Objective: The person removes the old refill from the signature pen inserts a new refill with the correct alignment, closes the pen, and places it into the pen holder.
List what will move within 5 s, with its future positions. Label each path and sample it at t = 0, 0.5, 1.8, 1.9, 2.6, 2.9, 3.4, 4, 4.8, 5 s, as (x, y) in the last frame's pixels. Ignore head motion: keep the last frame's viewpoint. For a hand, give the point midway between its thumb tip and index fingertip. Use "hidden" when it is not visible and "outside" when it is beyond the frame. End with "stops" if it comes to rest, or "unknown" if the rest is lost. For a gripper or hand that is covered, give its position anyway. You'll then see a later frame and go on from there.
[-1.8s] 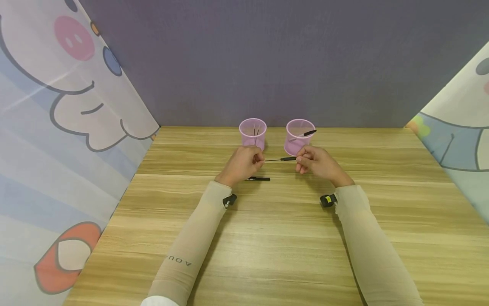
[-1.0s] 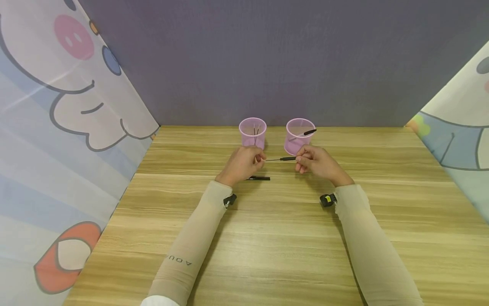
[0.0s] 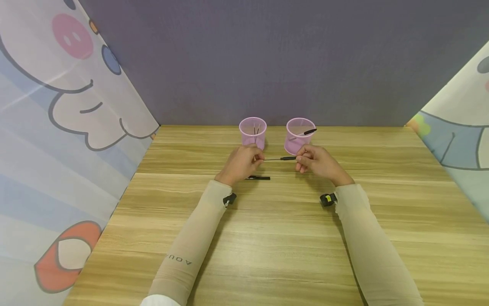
thin pen refill: (274, 159) (273, 159) (271, 158) (270, 158) (269, 157) (268, 157) (266, 157) (264, 159) (261, 165) (259, 166)
left hand: (263, 161) (262, 161) (258, 159) (258, 159) (256, 158) (255, 158) (254, 158) (251, 160) (248, 166) (247, 168)

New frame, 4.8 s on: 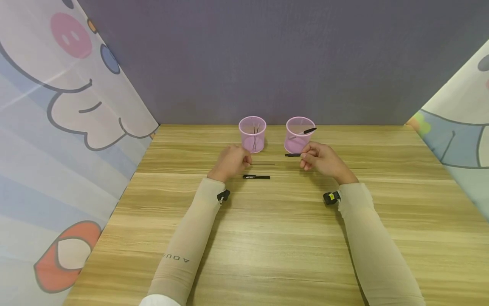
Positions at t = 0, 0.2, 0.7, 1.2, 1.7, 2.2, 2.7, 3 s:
left hand: (248, 166) (247, 167) (246, 168) (245, 168) (245, 167) (246, 165) (246, 144) (248, 130)

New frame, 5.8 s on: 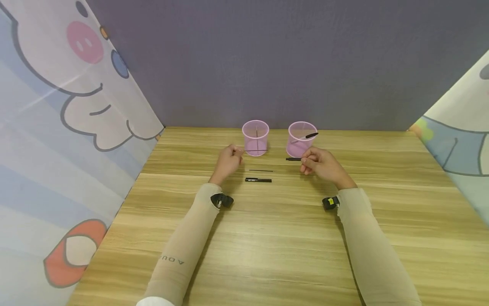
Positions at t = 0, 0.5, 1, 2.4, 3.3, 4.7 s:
thin pen refill: (253, 150) (258, 154) (262, 154) (266, 155) (268, 156) (270, 157)
left hand: (241, 151) (245, 154) (247, 154) (251, 155) (252, 158) (256, 157)

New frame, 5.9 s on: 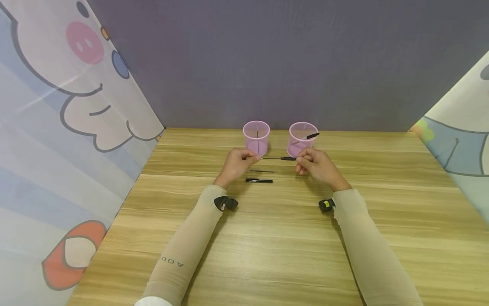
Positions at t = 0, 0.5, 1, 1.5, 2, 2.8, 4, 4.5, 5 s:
left hand: (259, 159) (259, 159) (260, 160) (263, 161) (263, 162) (263, 162) (262, 161) (257, 167) (254, 182)

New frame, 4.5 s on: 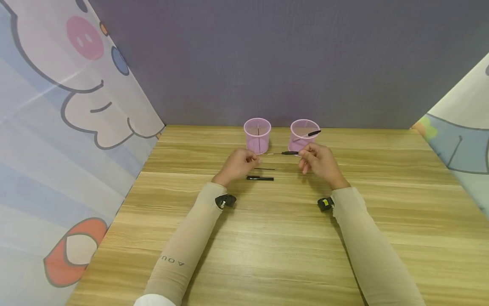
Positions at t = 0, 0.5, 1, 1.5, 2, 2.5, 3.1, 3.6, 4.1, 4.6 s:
black pen barrel with clip: (261, 178) (261, 178) (260, 178) (260, 176) (259, 171) (257, 167) stops
left hand: (259, 164) (256, 179) (254, 182) (255, 179) (253, 173) (251, 169) stops

